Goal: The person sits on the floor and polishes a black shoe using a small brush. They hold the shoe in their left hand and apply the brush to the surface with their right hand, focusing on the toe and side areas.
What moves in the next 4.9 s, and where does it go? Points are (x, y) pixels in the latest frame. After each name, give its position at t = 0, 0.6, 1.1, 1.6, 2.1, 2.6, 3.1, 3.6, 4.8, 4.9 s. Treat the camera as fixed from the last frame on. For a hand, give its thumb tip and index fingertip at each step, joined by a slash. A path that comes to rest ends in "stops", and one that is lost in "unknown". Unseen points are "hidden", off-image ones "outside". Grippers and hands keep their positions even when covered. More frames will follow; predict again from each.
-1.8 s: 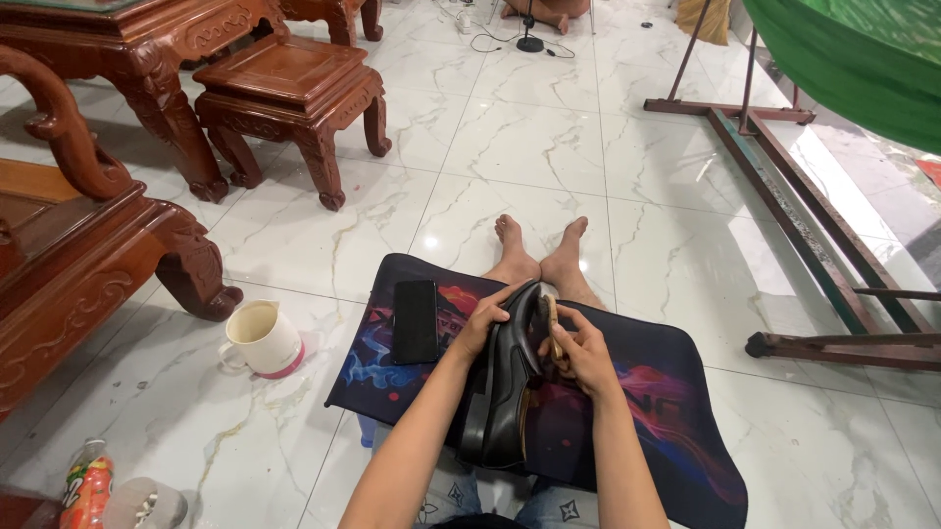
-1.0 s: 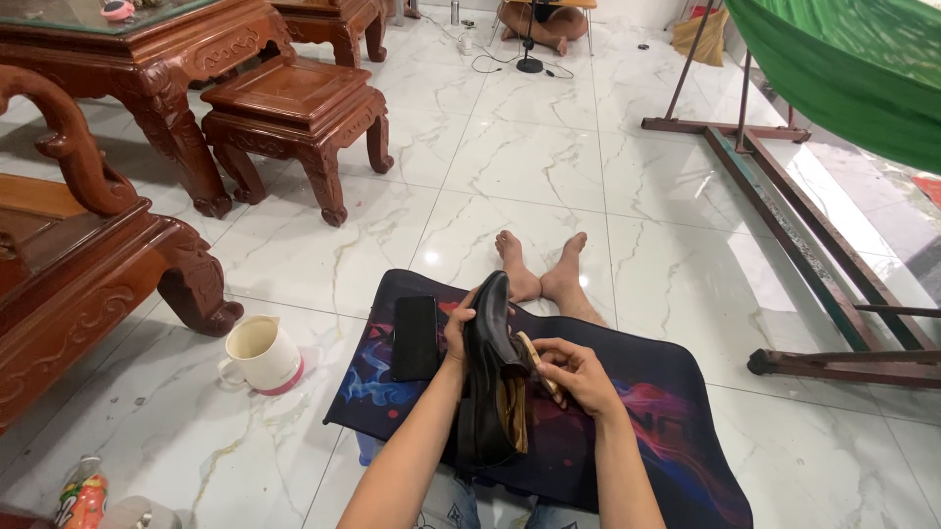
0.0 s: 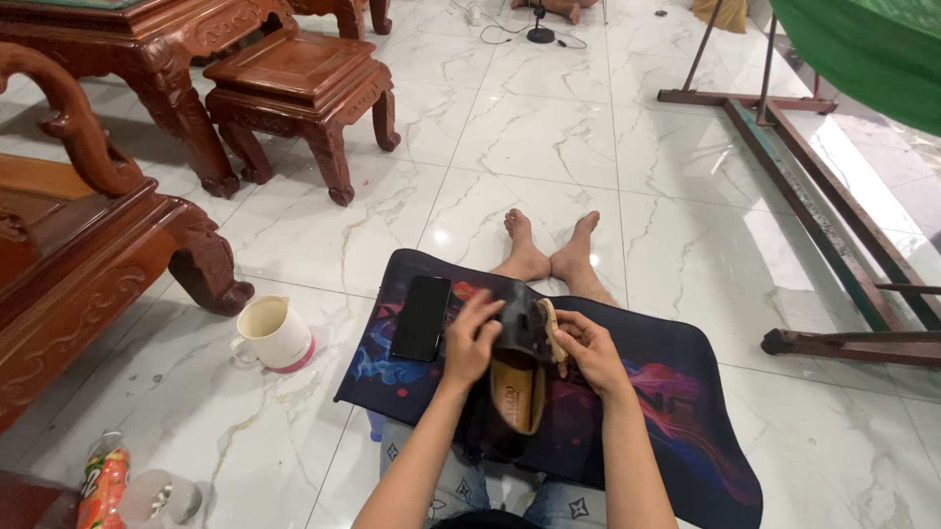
black leather shoe: (516, 360) (520, 346) (535, 330) (536, 331) (536, 335) (535, 342) stops
small wooden shoe brush: (551, 329) (553, 323) (561, 331) (552, 344) (566, 337) (563, 350) (564, 353) (561, 346) (575, 326) (562, 345)
left hand: (499, 328)/(504, 304) (490, 343)/(505, 312) (505, 319)/(514, 300) (513, 325)/(513, 308) (512, 330)/(513, 313) (505, 334)/(516, 323) stops
right hand: (555, 333)/(552, 314) (557, 341)/(558, 316) (565, 351)/(564, 327) (563, 359)/(562, 329) (577, 359)/(571, 333) (578, 360)/(571, 336) (581, 359)/(573, 338) (581, 352)/(572, 338) (590, 342)/(581, 327) (581, 350)/(573, 336)

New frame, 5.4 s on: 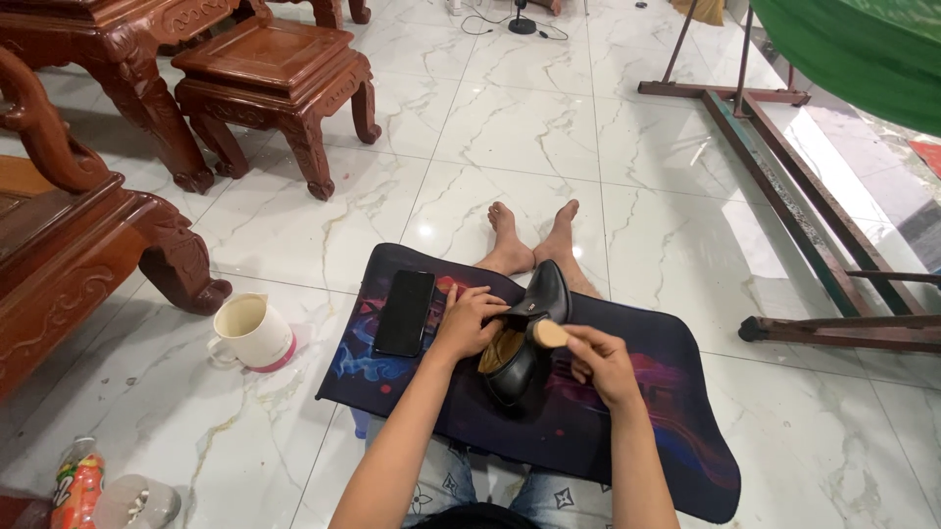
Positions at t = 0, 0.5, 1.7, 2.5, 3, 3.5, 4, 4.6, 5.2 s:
small wooden shoe brush: (553, 335) (551, 333) (560, 321) (561, 317) (568, 310) (570, 310) (566, 315) (564, 317) (560, 323)
left hand: (499, 325)/(507, 313) (499, 324)/(508, 313) (496, 335)/(506, 322) (496, 336)/(508, 323) (497, 337)/(508, 324) (496, 337)/(506, 324) (493, 340)/(500, 328) stops
right hand: (572, 337)/(562, 325) (572, 338)/(563, 324) (579, 333)/(571, 319) (584, 327)/(575, 312) (588, 324)/(580, 309) (589, 325)/(579, 311) (586, 328)/(575, 315) stops

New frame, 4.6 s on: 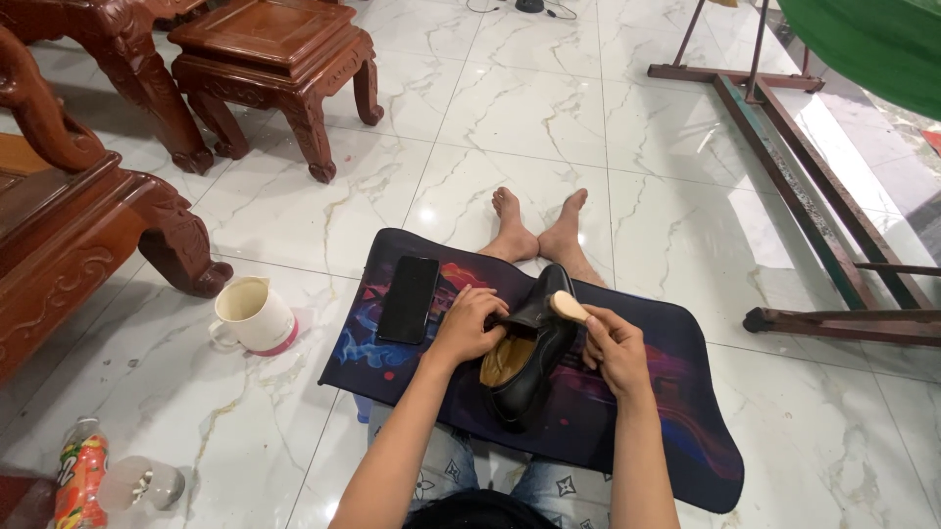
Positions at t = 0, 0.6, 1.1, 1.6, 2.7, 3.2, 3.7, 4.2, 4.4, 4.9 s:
small wooden shoe brush: (569, 309) (565, 315) (568, 311) (574, 303) (572, 307) (564, 319) (568, 319) (564, 332) (571, 321) (564, 330)

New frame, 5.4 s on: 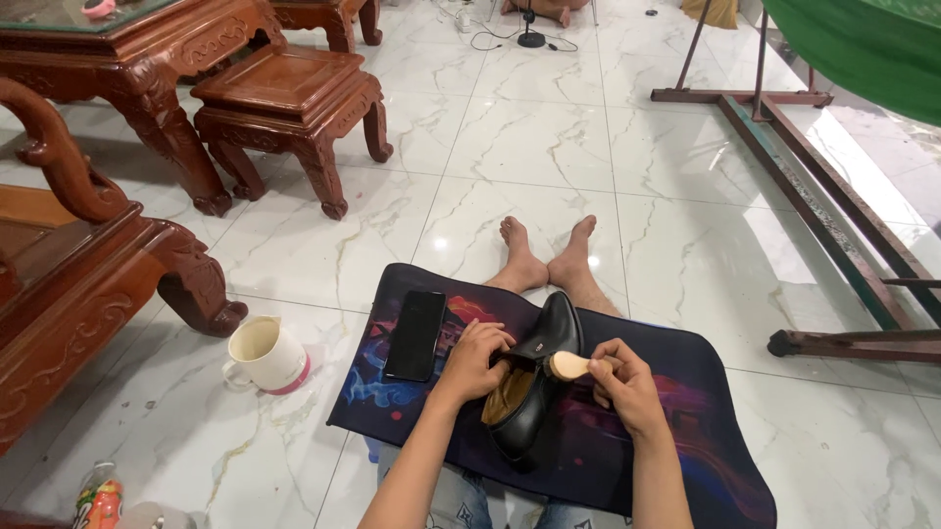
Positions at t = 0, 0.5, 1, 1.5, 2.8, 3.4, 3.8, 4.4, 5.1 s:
small wooden shoe brush: (572, 366) (572, 362) (574, 364) (573, 369) (567, 377) (575, 368) (565, 386) (567, 383) (570, 369)
right hand: (590, 362)/(593, 360) (591, 362)/(592, 361) (592, 366)/(592, 364) (590, 361)/(589, 355) (585, 368)/(591, 359) (588, 368)/(601, 328) (580, 378)/(592, 329) (583, 377)/(595, 332) (584, 371)/(596, 331)

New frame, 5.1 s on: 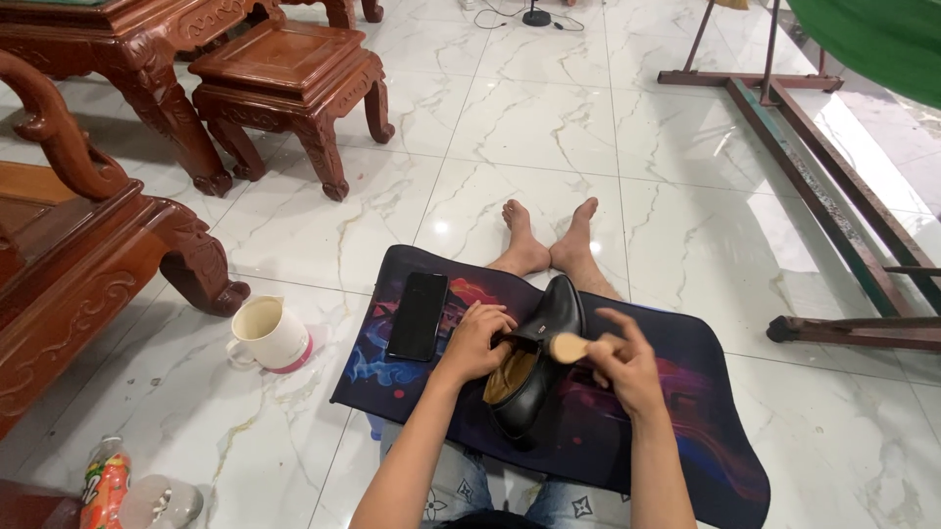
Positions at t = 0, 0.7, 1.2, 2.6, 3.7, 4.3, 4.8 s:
small wooden shoe brush: (572, 348) (578, 332) (580, 329) (579, 324) (576, 325) (573, 322) (566, 285)
right hand: (586, 350)/(599, 311) (598, 335)/(599, 335) (599, 331)/(599, 331) (597, 330)/(599, 331) (598, 331)/(598, 337) (591, 315)/(592, 327) (595, 277)/(582, 287)

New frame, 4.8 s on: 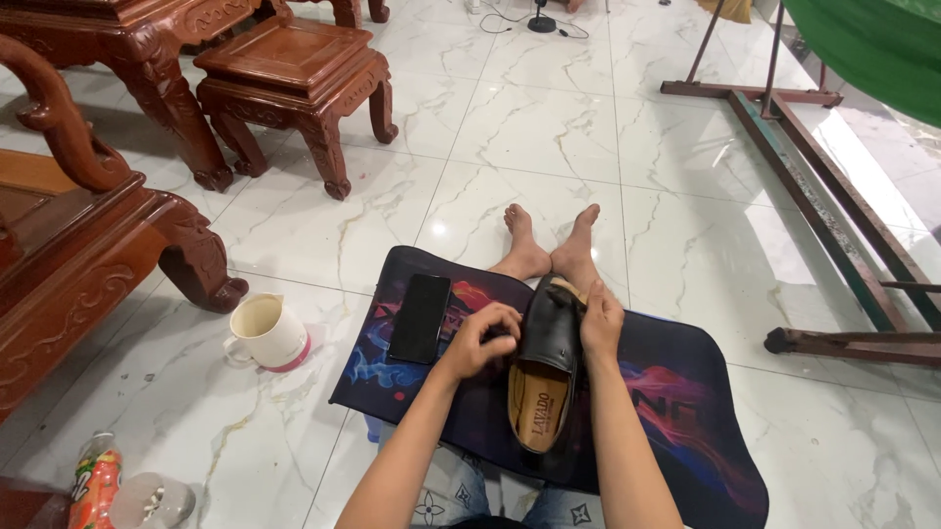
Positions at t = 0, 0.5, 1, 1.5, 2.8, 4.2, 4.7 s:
black leather shoe: (545, 360) (534, 336) (539, 364) (525, 358) (528, 356) (519, 367) (509, 360)
small wooden shoe brush: (568, 289) (566, 270) (564, 280) (565, 283) (553, 309) (557, 305) (558, 278)
left hand: (518, 343)/(516, 334) (526, 289)/(530, 274) (529, 303)/(530, 267) (546, 291)/(540, 275) (535, 287)/(529, 268) (535, 299)/(538, 267) (520, 302)/(535, 263)
right hand: (597, 282)/(583, 292) (602, 270)/(572, 288) (596, 272)/(573, 297) (582, 278)/(568, 296) (564, 287)/(574, 274) (564, 281)/(571, 280) (576, 267)/(568, 295)

